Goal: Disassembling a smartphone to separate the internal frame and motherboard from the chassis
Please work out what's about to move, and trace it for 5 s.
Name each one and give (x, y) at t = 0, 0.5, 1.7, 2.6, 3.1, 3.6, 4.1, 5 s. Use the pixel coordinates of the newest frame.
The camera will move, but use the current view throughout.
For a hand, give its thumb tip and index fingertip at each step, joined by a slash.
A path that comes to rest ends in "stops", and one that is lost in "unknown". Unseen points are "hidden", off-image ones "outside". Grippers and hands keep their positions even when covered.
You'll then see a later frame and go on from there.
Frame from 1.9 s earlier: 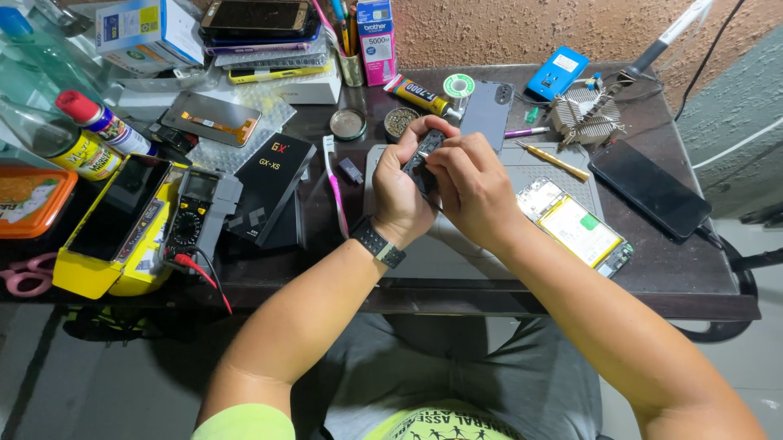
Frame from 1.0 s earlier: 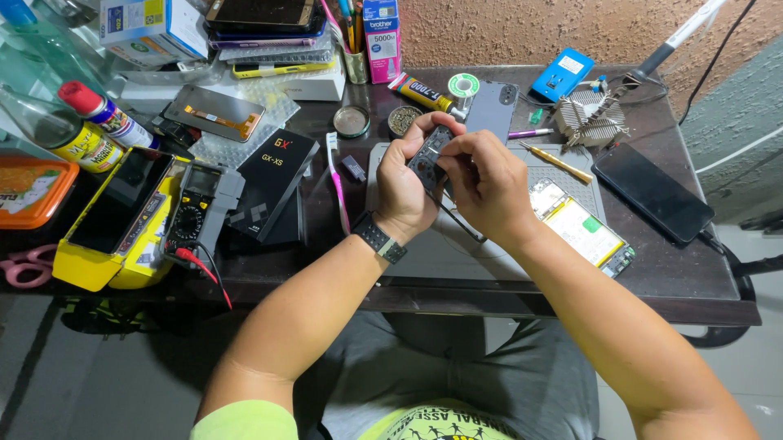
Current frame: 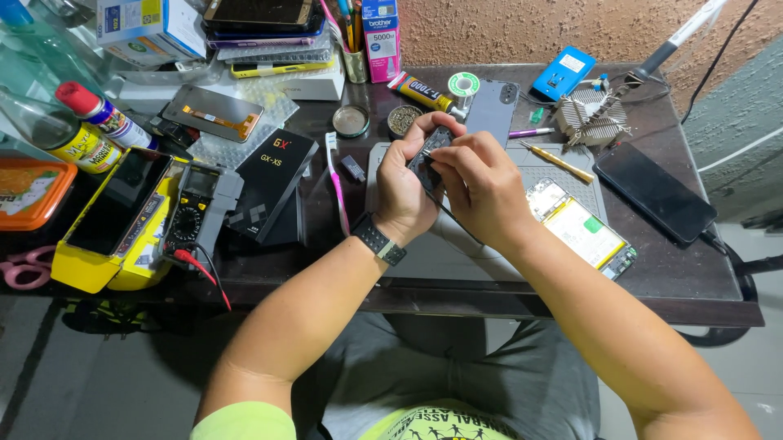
dark smartphone internal frame: (434, 175) (433, 175) (431, 164) (388, 141) (363, 128) (390, 130) (421, 169) (440, 208)
left hand: (414, 146)/(445, 122) (419, 145)/(447, 124) (380, 106)/(419, 97) (310, 72)/(364, 65) (282, 74)/(325, 68) (311, 73)/(359, 61) (364, 90)/(426, 98) (419, 148)/(466, 139)
right hand: (439, 155)/(432, 153) (439, 153)/(434, 150) (484, 129)/(474, 125) (500, 131)/(504, 150) (392, 237)/(381, 231) (436, 226)/(421, 221) (462, 164)/(445, 165) (445, 167)/(436, 160)

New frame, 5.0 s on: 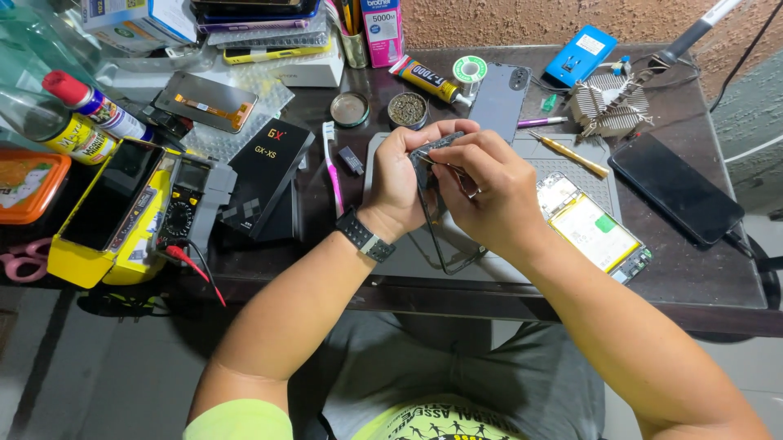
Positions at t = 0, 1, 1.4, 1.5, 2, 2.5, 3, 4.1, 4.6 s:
right hand: (444, 160)/(433, 153) (433, 163)/(424, 163) (435, 162)/(429, 161) (432, 162)/(427, 160) (426, 164)/(424, 167) (431, 162)/(430, 161) (429, 160)/(428, 159) (438, 155)/(436, 158) (435, 154)/(434, 157)

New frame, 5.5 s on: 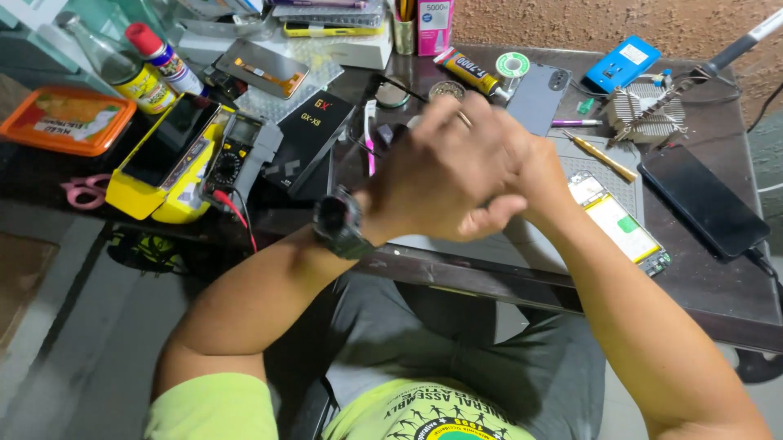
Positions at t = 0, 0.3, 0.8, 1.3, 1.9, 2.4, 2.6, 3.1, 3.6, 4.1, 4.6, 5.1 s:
dark smartphone internal frame: (394, 110) (408, 148) (407, 159) (372, 125) (432, 113) (494, 101) (509, 93) (472, 112) (482, 139) (482, 152) (481, 157) (480, 160)
left hand: (525, 193)/(501, 169) (478, 204)/(484, 193) (472, 209)/(469, 196) (449, 163)/(445, 153) (518, 21)/(538, 33) (448, 14)/(508, 22) (464, 55)/(497, 43) (475, 56)/(493, 21) (481, 53)/(536, 61) (498, 68)/(541, 85) (499, 79)/(541, 90) (502, 79)/(542, 90)
right hand: (485, 163)/(480, 126) (499, 149)/(492, 137) (509, 136)/(502, 132) (475, 178)/(480, 184) (520, 110)/(519, 114) (524, 110)/(516, 115) (536, 101)/(526, 104) (529, 111)/(523, 106) (552, 100)/(565, 48) (533, 106)/(520, 85) (525, 109)/(517, 98) (518, 111)/(512, 104)

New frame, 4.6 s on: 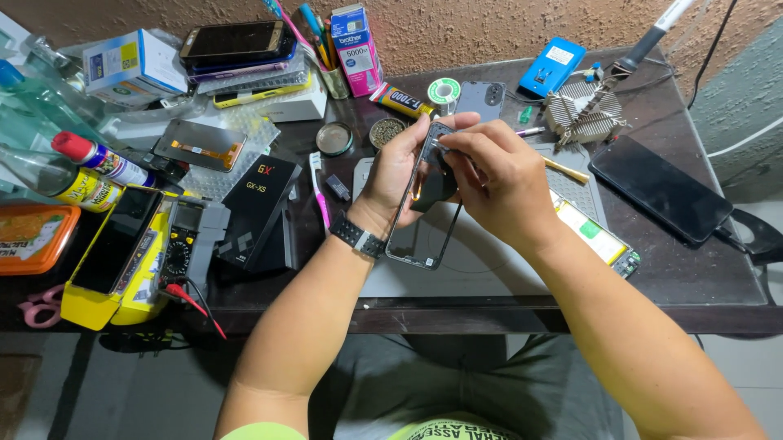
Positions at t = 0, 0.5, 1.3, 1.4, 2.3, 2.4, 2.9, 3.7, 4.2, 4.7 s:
right hand: (455, 148)/(443, 141) (449, 152)/(439, 149) (448, 148)/(447, 162) (450, 147)/(447, 160) (453, 150)/(446, 149) (452, 150)/(443, 151) (456, 148)/(446, 145) (452, 143)/(448, 143) stops

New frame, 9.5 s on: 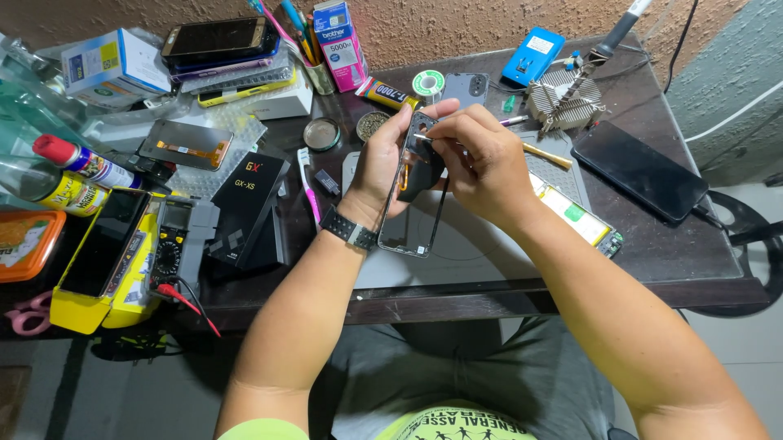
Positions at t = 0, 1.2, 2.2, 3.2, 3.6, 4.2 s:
dark smartphone internal frame: (414, 183) (403, 176) (389, 164) (366, 154) (370, 155) (420, 187)
left hand: (410, 103)/(455, 100) (400, 95)/(441, 103) (376, 84)/(424, 91) (343, 73)/(398, 77) (349, 74)/(404, 80) (427, 105)/(471, 118)
right hand: (441, 136)/(429, 135) (453, 125)/(451, 117) (430, 143)/(422, 112) (436, 175)/(426, 177) (453, 156)/(446, 157) (585, 188)/(587, 176)

